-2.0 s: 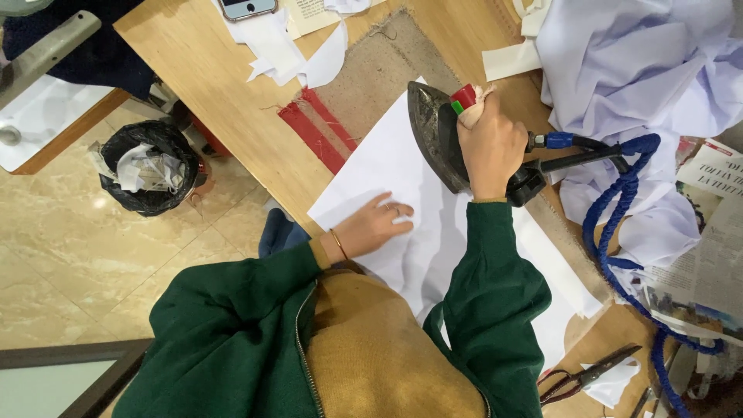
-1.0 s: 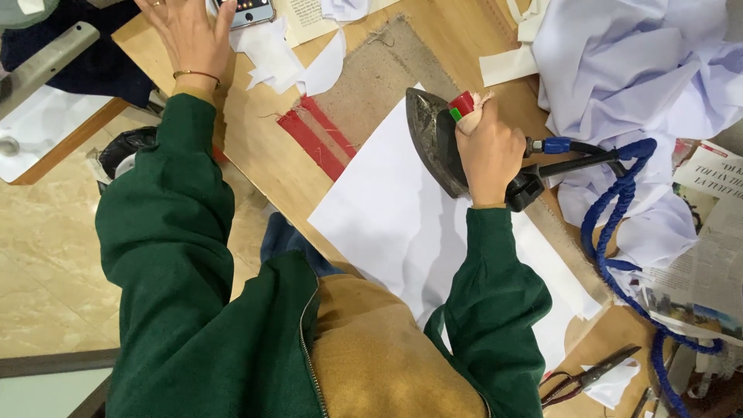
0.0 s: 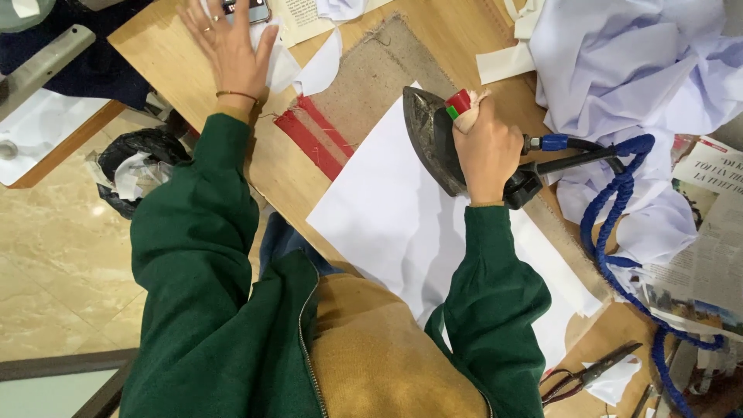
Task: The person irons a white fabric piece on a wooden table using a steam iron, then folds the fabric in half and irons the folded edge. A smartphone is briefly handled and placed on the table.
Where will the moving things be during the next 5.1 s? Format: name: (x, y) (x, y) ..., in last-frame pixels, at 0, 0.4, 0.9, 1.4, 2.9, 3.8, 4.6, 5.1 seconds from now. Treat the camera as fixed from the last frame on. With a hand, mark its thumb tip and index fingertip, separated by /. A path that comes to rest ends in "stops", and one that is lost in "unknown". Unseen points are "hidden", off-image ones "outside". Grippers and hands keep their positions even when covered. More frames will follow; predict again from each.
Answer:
left hand: (276, 20)/outside (239, 34)/outside (267, 26)/outside (278, 28)/outside (261, 26)/outside (245, 12)/outside unknown

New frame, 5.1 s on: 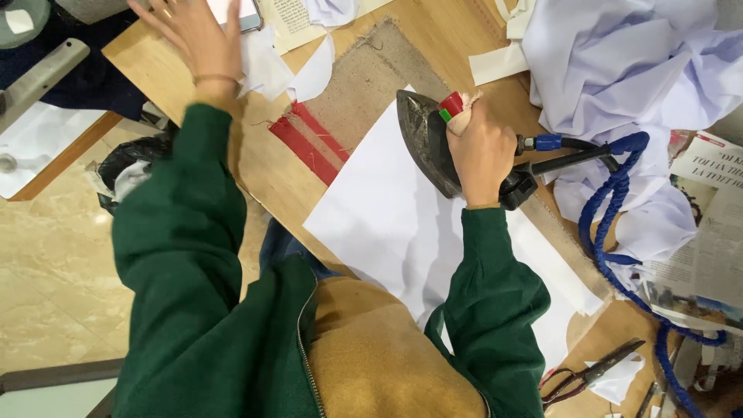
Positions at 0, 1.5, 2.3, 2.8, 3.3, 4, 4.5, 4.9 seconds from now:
steam iron with red handle: (450, 147) (469, 172) stops
left hand: outside (272, 32)/outside (264, 41)/(214, 3) (265, 39)/(215, 3) (250, 22)/outside (251, 13)/outside (270, 21)/outside (286, 44)/(248, 2)
right hand: (457, 116)/(476, 111) (473, 147)/(494, 153) (472, 145)/(492, 154) (473, 147)/(493, 153) (474, 148)/(493, 152) (475, 146)/(494, 152) (476, 147)/(494, 152) (476, 146)/(496, 145)

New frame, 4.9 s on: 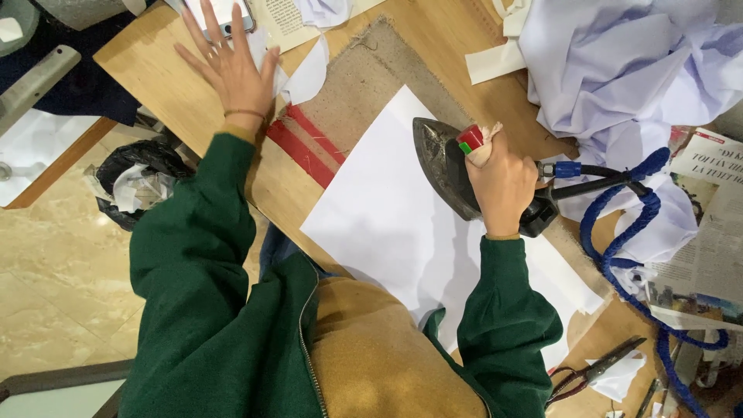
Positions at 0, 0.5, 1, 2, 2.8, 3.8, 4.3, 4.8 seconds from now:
steam iron with red handle: (468, 171) (466, 171) (469, 170) (527, 221) (575, 269) (615, 314) (614, 315) (589, 306)
left hand: (278, 45)/(238, 3) outside outside (413, 259)/(418, 216) (407, 277)/(420, 239) (441, 304)/(457, 269) (492, 260)/(499, 220) (470, 227)/(477, 192)
right hand: (473, 145)/(493, 144) (472, 143)/(492, 147) (476, 147)/(496, 141) (519, 195)/(517, 174) (563, 239)/(577, 250) (596, 288)/(610, 273) (604, 296)/(615, 287) (599, 289)/(618, 300)

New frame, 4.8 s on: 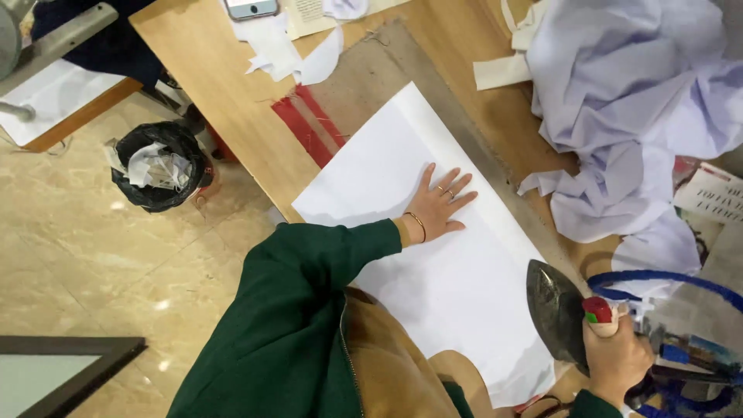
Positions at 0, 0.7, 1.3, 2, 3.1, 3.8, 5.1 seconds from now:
steam iron with red handle: (580, 323) (580, 324) (581, 322) (604, 308) outside outside outside
white cut fabric piece: (435, 250) (435, 250) (435, 250) (435, 250) (435, 250) (435, 250) (444, 235)
left hand: (465, 226)/(476, 193) (456, 213)/(466, 178) (428, 166)/(424, 119) (413, 217)/(427, 178) (409, 212)/(419, 177) (503, 286)/(521, 264) (547, 293)/(557, 299)
right hand: (593, 312)/(613, 325) (593, 315)/(612, 326) (592, 313)/(614, 323) (572, 289)/(595, 272) outside (614, 346)/(616, 337) (586, 347)/(586, 348)

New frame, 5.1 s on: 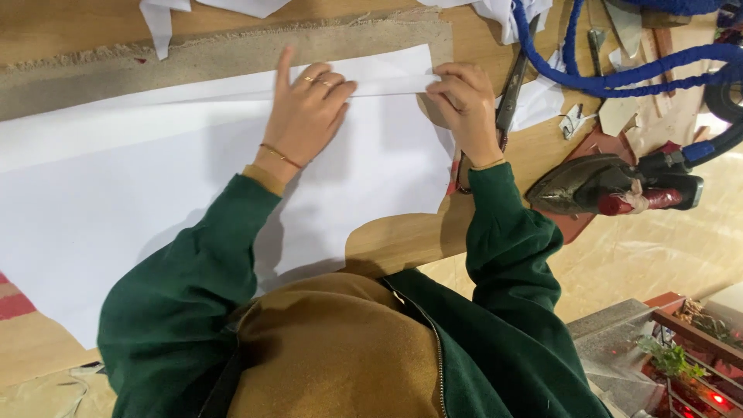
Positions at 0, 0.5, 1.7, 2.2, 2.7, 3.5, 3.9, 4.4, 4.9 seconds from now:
white cut fabric piece: (221, 174) (223, 190) (234, 191) stops
left hand: (341, 96)/(352, 91) (123, 145)/(95, 142) unknown
right hand: (430, 88)/(430, 91) (437, 95)/(437, 97) (438, 105)/(436, 106) (445, 101)/(441, 106) (456, 93)/(432, 84) (427, 71)/(417, 86) (512, 57)/(501, 66) (393, 163)/(395, 116) (394, 155)/(397, 109)

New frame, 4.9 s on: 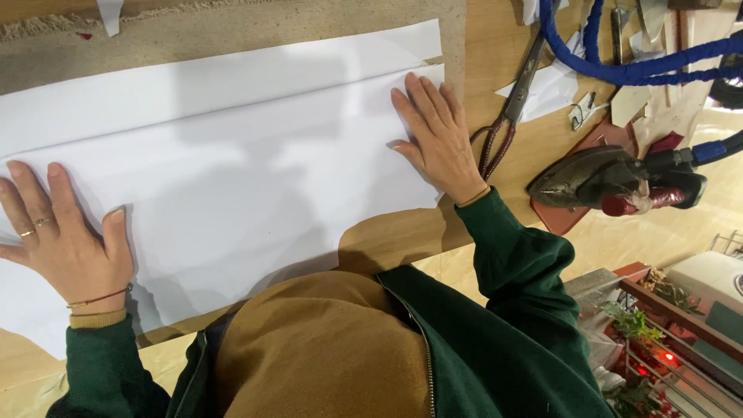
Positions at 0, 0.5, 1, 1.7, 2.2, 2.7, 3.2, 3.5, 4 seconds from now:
left hand: (116, 211)/(52, 164) (117, 207)/(47, 157) (50, 218)/outside outside (227, 201)/(170, 146) (222, 198)/(171, 149) (222, 196)/(171, 149) (220, 197)/(170, 147) (220, 202)/(171, 152)
right hand: (391, 146)/(396, 93) (389, 138)/(397, 79) (387, 141)/(396, 84) (401, 130)/(416, 76) (354, 166)/(365, 104) (371, 147)/(384, 95) (385, 138)/(399, 88) (567, 211)/(611, 169) (609, 200)/(624, 175)

